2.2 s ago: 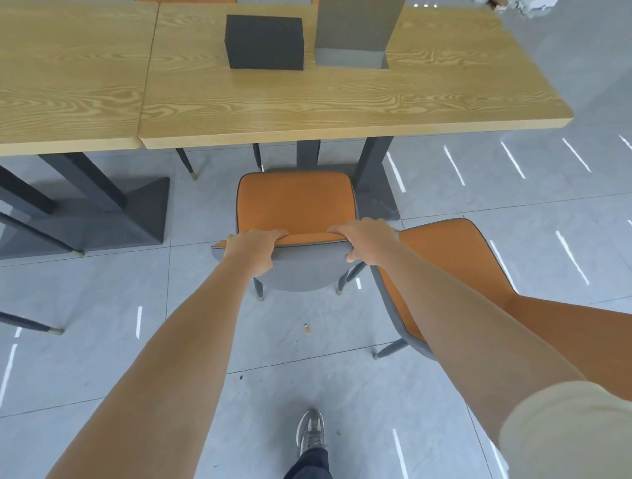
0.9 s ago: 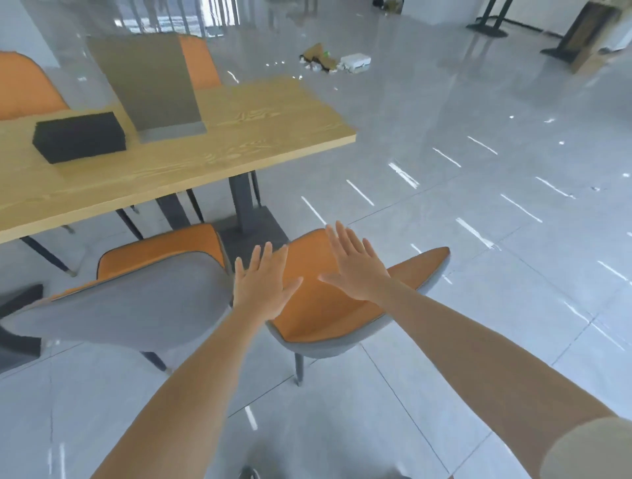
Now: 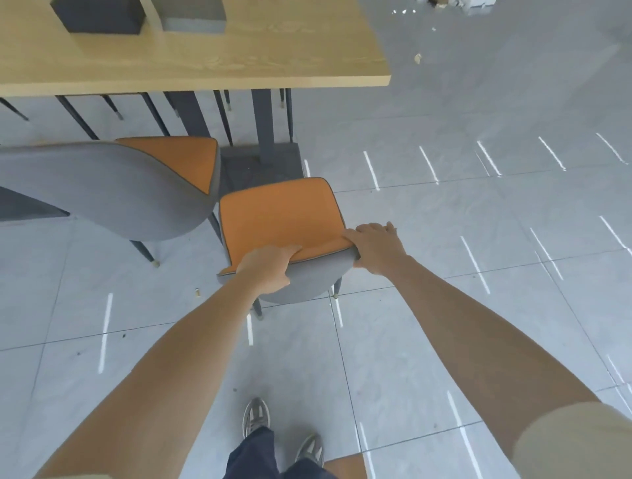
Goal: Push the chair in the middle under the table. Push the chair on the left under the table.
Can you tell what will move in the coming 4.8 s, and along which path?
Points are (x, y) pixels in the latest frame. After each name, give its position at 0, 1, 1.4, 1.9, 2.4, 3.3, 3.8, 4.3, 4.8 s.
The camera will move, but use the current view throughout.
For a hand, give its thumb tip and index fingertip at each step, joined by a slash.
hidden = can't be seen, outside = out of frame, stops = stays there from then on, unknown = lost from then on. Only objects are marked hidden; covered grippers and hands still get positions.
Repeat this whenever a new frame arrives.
orange and grey chair: (286, 240) (279, 185) (274, 165) (276, 160) (277, 156) stops
left hand: (284, 271)/(302, 241) (271, 183)/(287, 160) (262, 157)/(278, 137) (261, 156)/(275, 133) (262, 156)/(262, 132) (173, 155)/(139, 119) outside outside outside
right hand: (356, 260)/(344, 237) (330, 175)/(325, 167) (319, 150)/(313, 144) (316, 151)/(311, 141) (315, 151)/(312, 137) (217, 131)/(221, 90) outside outside outside

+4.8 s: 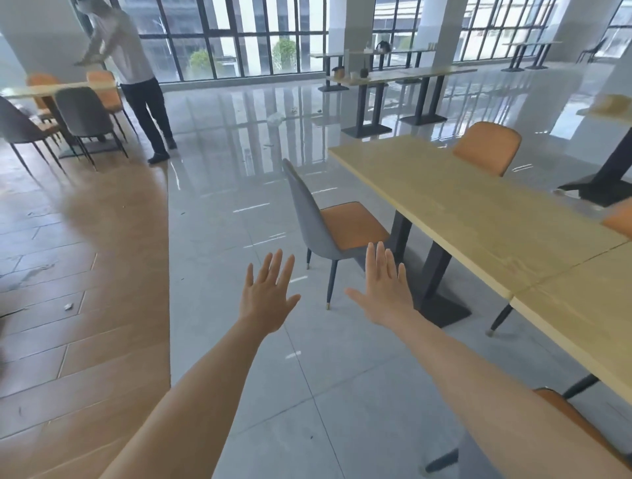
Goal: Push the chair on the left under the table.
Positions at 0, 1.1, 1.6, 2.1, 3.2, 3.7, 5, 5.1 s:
orange and grey chair: (336, 225) (336, 225) (336, 225) (339, 228) (339, 239) (350, 259) (362, 265) (362, 265)
left hand: (299, 288)/(289, 249) (259, 174)/(261, 155) (280, 169)/(291, 153) (288, 173)/(302, 169) (288, 177)/(298, 182) (294, 192)/(305, 198) (302, 193)/(316, 194) (302, 193)/(316, 193)
right hand: (347, 283)/(373, 242) (279, 172)/(297, 154) (288, 175)/(308, 163) (293, 184)/(306, 182) (299, 191)/(299, 188) (305, 210)/(309, 211) (313, 209)/(324, 208) (312, 207)/(325, 206)

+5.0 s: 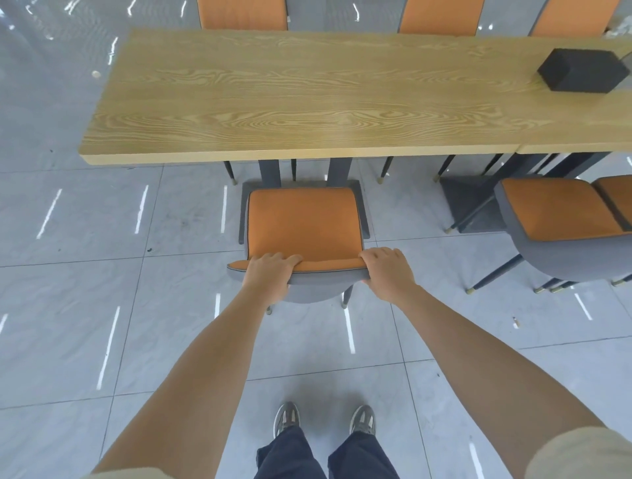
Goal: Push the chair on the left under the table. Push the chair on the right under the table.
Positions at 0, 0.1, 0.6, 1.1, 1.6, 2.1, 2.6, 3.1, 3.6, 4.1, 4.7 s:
orange and grey chair: (565, 227) (565, 227) (565, 227) (565, 227) (565, 227) (565, 227) (565, 227) (553, 230) (534, 237) (503, 243) (466, 242)
left hand: (285, 276)/(300, 250) (287, 278)/(299, 250) (394, 266)/(397, 225) (606, 281)/(624, 236) outside outside outside outside outside outside (618, 261)/(620, 245)
right hand: (361, 275)/(360, 255) (361, 275)/(362, 252) (445, 291)/(479, 254) outside outside outside outside outside outside outside outside

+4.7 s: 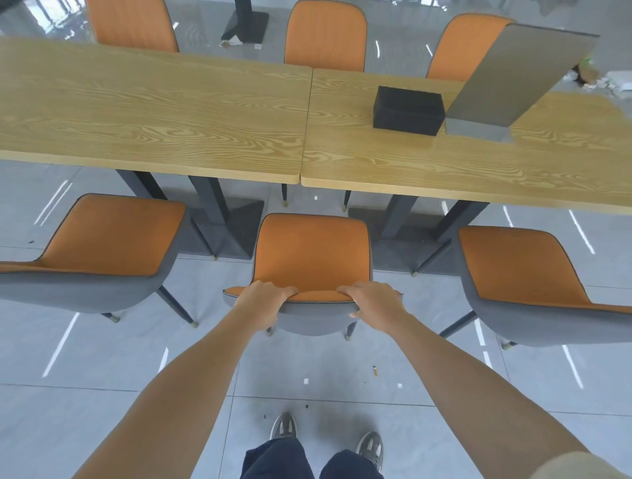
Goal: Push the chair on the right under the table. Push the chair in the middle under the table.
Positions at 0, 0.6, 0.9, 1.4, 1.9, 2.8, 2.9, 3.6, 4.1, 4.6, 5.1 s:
orange and grey chair: (312, 274) (291, 257) (290, 256) (290, 257) (301, 257) stops
orange and grey chair: (533, 286) (533, 286) (533, 286) (533, 286) (533, 286) (533, 286) (533, 286) (552, 282) (561, 287) (552, 298) (532, 302)
left hand: (268, 306)/(296, 289) (234, 267)/(263, 258) (233, 266)/(258, 258) (245, 277)/(250, 264) (349, 277)/(348, 253) outside outside outside outside outside/(631, 327) (581, 349)/(583, 328)
right hand: (349, 307)/(335, 286) (313, 281)/(301, 259) (309, 280)/(299, 256) (310, 279)/(310, 253) (404, 293)/(422, 252) outside outside outside outside outside outside

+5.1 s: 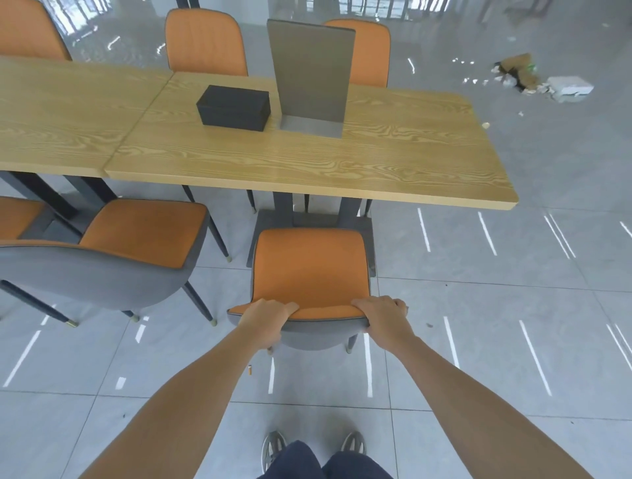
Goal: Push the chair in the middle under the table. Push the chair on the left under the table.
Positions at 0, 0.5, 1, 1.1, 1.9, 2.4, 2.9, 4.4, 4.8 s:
orange and grey chair: (312, 288) (306, 280) (300, 271) (300, 272) (247, 236) stops
left hand: (271, 326)/(294, 308) (263, 302)/(288, 287) (255, 287)/(282, 270) (255, 290)/(281, 273) (247, 297)/(241, 261) (68, 354)/(26, 326) outside outside outside
right hand: (370, 316)/(350, 304) (359, 304)/(339, 289) (342, 296)/(330, 276) (340, 300)/(330, 280) (307, 311)/(312, 268) (134, 327)/(151, 274) outside outside outside

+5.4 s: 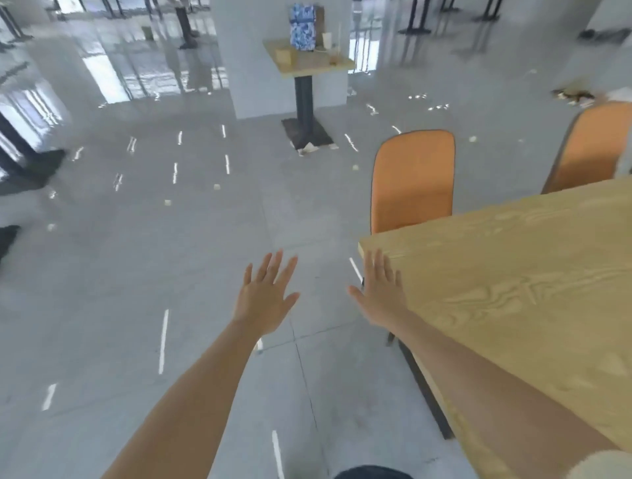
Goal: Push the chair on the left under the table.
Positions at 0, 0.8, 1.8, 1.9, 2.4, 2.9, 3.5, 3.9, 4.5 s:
orange and grey chair: (413, 182) (413, 182) (413, 182) (413, 182) (426, 178) (426, 174) (450, 156) (472, 150) (487, 145)
left hand: (297, 285)/(291, 248) (349, 138)/(360, 120) (431, 127)/(460, 119) (429, 130)/(460, 126) (426, 147)/(433, 156) (435, 141)/(430, 148) (458, 133)/(453, 141) (480, 133)/(475, 141) (497, 138)/(493, 146)
right hand: (348, 282)/(369, 248) (368, 146)/(392, 136) (437, 130)/(455, 136) (436, 133)/(452, 140) (410, 136)/(417, 149) (395, 149)/(406, 156) (421, 138)/(432, 142) (446, 135)/(457, 141) (460, 136)/(472, 141)

